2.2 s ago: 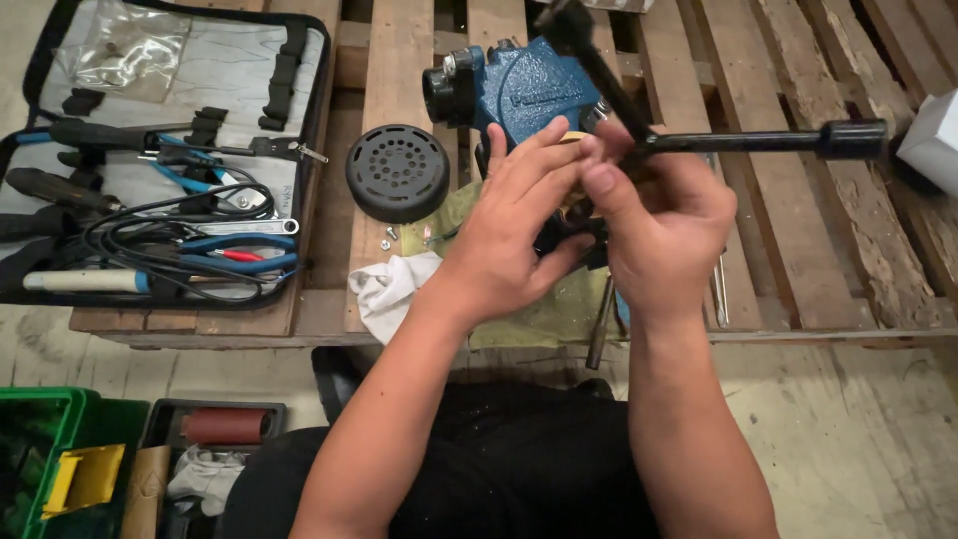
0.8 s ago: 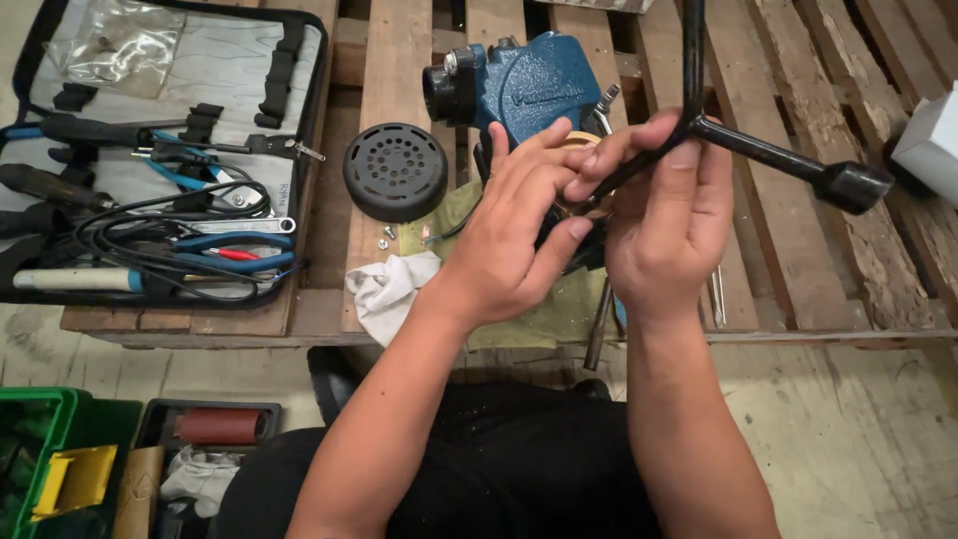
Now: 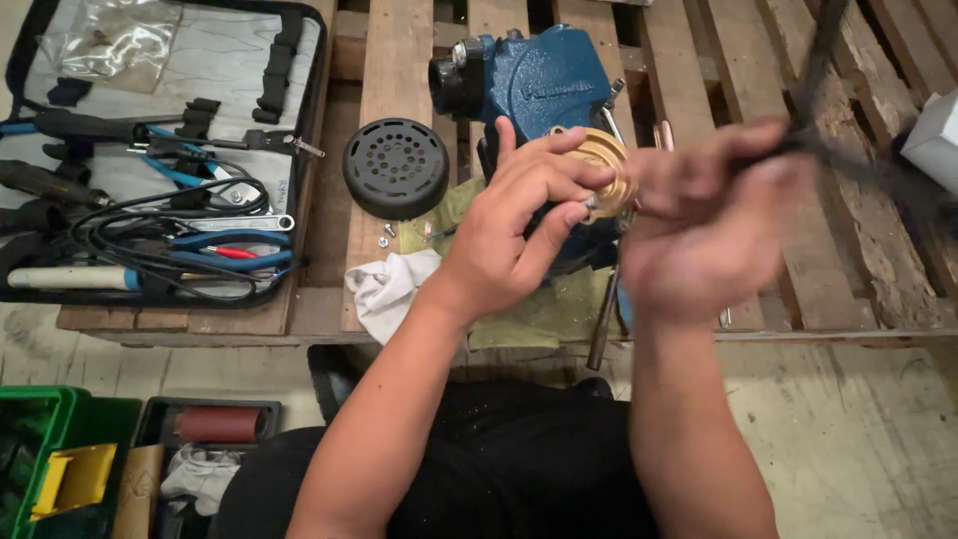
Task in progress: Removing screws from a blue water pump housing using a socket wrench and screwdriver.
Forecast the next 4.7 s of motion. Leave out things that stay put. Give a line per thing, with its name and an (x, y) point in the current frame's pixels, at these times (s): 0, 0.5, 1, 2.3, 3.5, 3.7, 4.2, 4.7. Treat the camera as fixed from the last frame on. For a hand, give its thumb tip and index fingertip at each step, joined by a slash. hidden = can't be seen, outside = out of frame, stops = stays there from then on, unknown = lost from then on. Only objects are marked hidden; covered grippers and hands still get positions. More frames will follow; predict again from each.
black Y-shaped socket wrench: (804, 139) (620, 92) (637, 111) (640, 131) (676, 230) (658, 247) (630, 236) (635, 237)
small silver bolt: (591, 201) (580, 210) hidden (367, 232) stops
blue water pump with brass cover: (551, 112) (529, 116) (539, 169) (544, 174) (553, 146) (552, 147) (564, 152) (562, 157)
left hand: (578, 206)/(584, 215) (559, 216)/(577, 217) (330, 238)/(350, 234) (372, 201)/(360, 203) (568, 227)/(527, 115) (566, 232)/(526, 121) (566, 242)/(538, 132) (560, 243)/(536, 139)
right hand: (787, 156)/(740, 131) (570, 99)/(605, 132) (587, 117)/(621, 145) (585, 135)/(620, 162) (665, 238)/(665, 241) (655, 253)/(660, 279) (627, 238)/(639, 253) (626, 239)/(640, 251)

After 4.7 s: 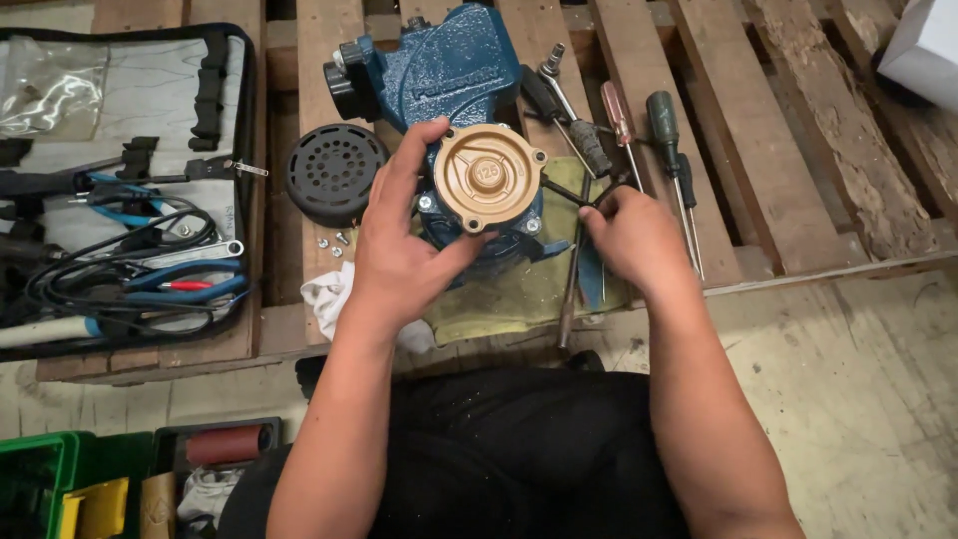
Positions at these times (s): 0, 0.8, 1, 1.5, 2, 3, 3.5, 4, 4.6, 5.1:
black Y-shaped socket wrench: (590, 207) (603, 208) (596, 203) (583, 186) stops
blue water pump with brass cover: (472, 142) (471, 140) (473, 140) (473, 140) (472, 144) (446, 133) (449, 134) (447, 140) (452, 136) (461, 144)
left hand: (489, 231)/(439, 128) (482, 227)/(439, 126) (480, 227)/(439, 127) (478, 225)/(440, 127) (473, 229)/(445, 130) (479, 225)/(408, 122) (474, 226)/(416, 120) stops
right hand: (583, 210)/(603, 219) (602, 225)/(611, 217) (589, 224)/(604, 207) (574, 203)/(601, 201) (627, 134)/(629, 128) (460, 252)/(476, 121) (474, 261)/(484, 119) (487, 277)/(440, 110) (512, 252)/(457, 122) (534, 149)/(512, 101)

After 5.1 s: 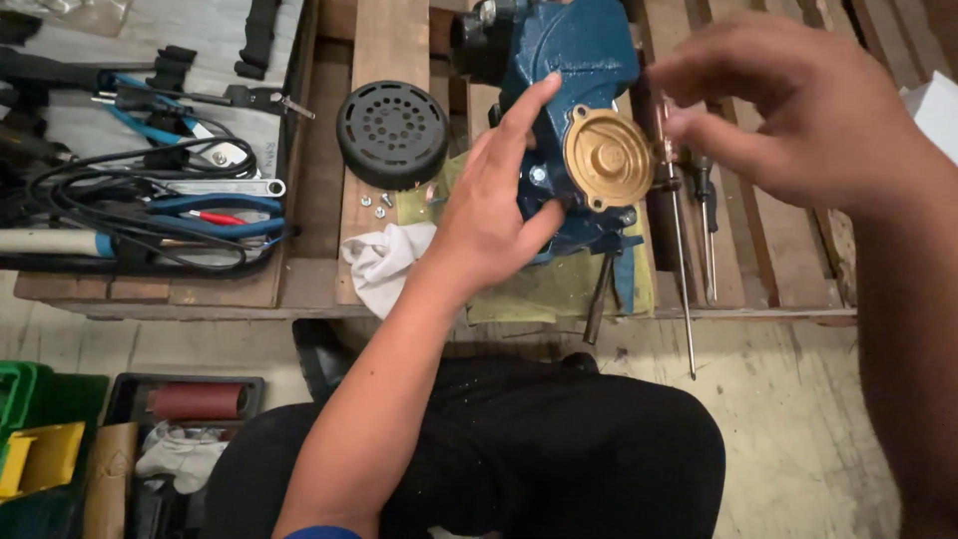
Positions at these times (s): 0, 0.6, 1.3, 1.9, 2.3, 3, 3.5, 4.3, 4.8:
blue water pump with brass cover: (581, 120) (587, 121) (587, 98) (581, 108) (593, 113) (591, 106) stops
chrome ratchet wrench with grey grip: (632, 121) (632, 121) (632, 121) (632, 121) (632, 121) (634, 109) (715, 200) (725, 221) (716, 222)
left hand: (555, 203)/(551, 85) (563, 185)/(548, 74) (563, 184)/(541, 59) (540, 178)/(548, 69) (580, 198)/(563, 75) (576, 194)/(557, 73) stops
right hand: (665, 137)/(650, 87) (671, 139)/(662, 135) (757, 210)/(746, 215) (732, 210)/(729, 216) (706, 195)/(701, 196) (630, 137)/(642, 140) (701, 242)/(700, 225) (722, 250)/(718, 246) (722, 246)/(715, 243)

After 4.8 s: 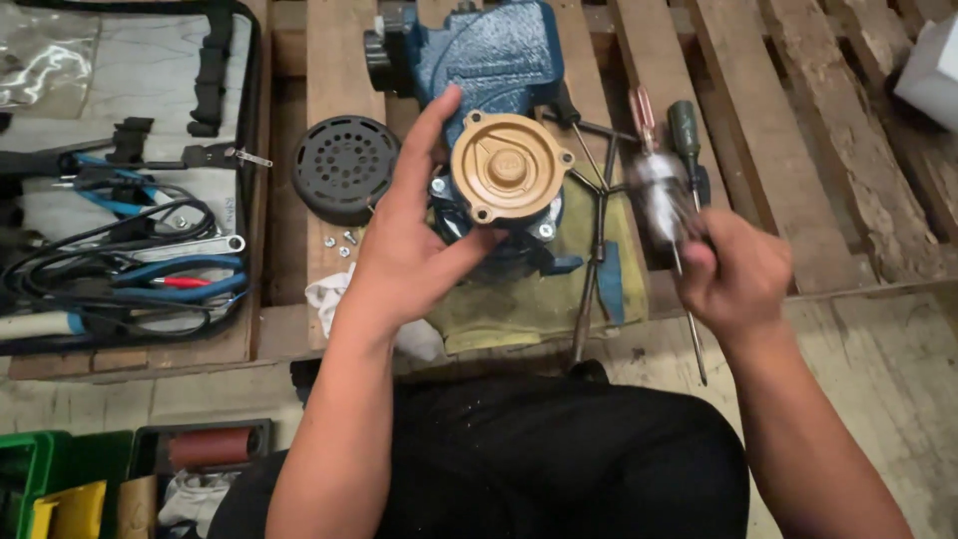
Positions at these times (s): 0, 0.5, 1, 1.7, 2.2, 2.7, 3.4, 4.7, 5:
blue water pump with brass cover: (497, 130) (501, 134) (495, 136) (482, 131) (479, 139) (484, 141) (488, 135) (489, 126) (485, 127)
chrome ratchet wrench with grey grip: (681, 225) (675, 247) (667, 238) (607, 269) (698, 192) (648, 261) (708, 219) (611, 265) (612, 271)
large screwdriver with dark green handle: (689, 153) (689, 153) (689, 153) (689, 153) (689, 153) (689, 153) (689, 153) (689, 153) (700, 177)
left hand: (508, 222)/(456, 97) (510, 222)/(458, 100) (512, 223)/(456, 103) (503, 198)/(434, 100) (511, 195)/(427, 107) (511, 197)/(431, 104) (512, 196)/(434, 101) (503, 200)/(435, 94) (500, 198)/(430, 96)
right hand: (690, 251)/(691, 244) (688, 270)/(693, 257) (695, 269)/(690, 247) (648, 297)/(658, 256) (729, 221)/(729, 218) (685, 293)/(696, 259) (727, 253)/(721, 243) (628, 291)/(638, 259) (676, 129)/(713, 101)

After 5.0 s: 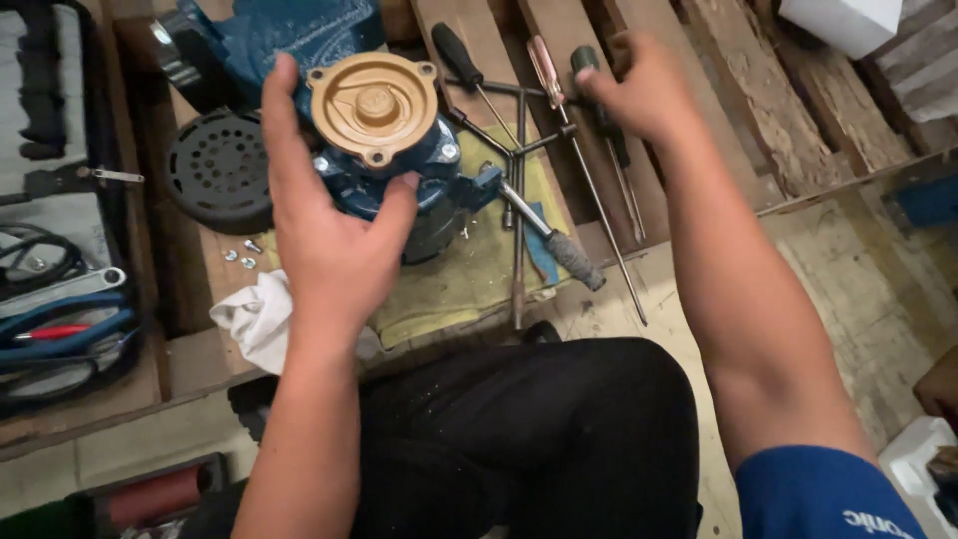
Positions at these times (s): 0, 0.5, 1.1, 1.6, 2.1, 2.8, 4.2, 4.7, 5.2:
blue water pump with brass cover: (359, 96) (345, 78) (345, 89) (345, 97) (341, 99) (333, 97) (363, 93) (339, 86) (342, 85)
large screwdriver with dark green handle: (605, 120) (701, 112) (582, 286) (640, 293) (637, 295) (603, 304) (613, 304) (628, 282) (644, 278)
left hand: (397, 174)/(283, 68) (412, 185)/(275, 55) (432, 191)/(285, 64) (427, 205)/(296, 74) (424, 211)/(295, 75) (409, 212)/(271, 77) (437, 225)/(321, 79) (386, 222)/(277, 59) (389, 222)/(284, 55)
right hand: (582, 74)/(615, 41) (695, 52)/(698, 28) (625, 352)/(660, 299) (705, 389)/(729, 342) (698, 411)/(717, 357) (660, 423)/(637, 349) (669, 424)/(680, 336) (690, 379)/(684, 331) (709, 371)/(705, 325)

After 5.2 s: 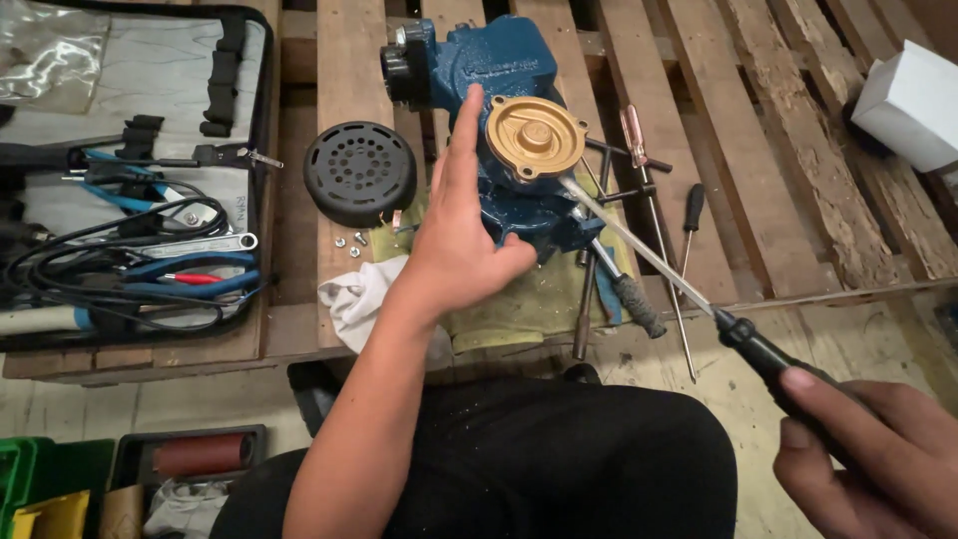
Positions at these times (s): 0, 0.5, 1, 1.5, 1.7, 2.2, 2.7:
large screwdriver with dark green handle: (730, 326) (735, 326) (739, 313) (714, 327) (721, 317) (683, 335) hidden
right hand: (790, 419)/(795, 375) (804, 420)/(794, 376) (815, 386)/(796, 351) (787, 409)/(778, 352) (775, 406)/(784, 329) (712, 402)/(690, 367) unknown

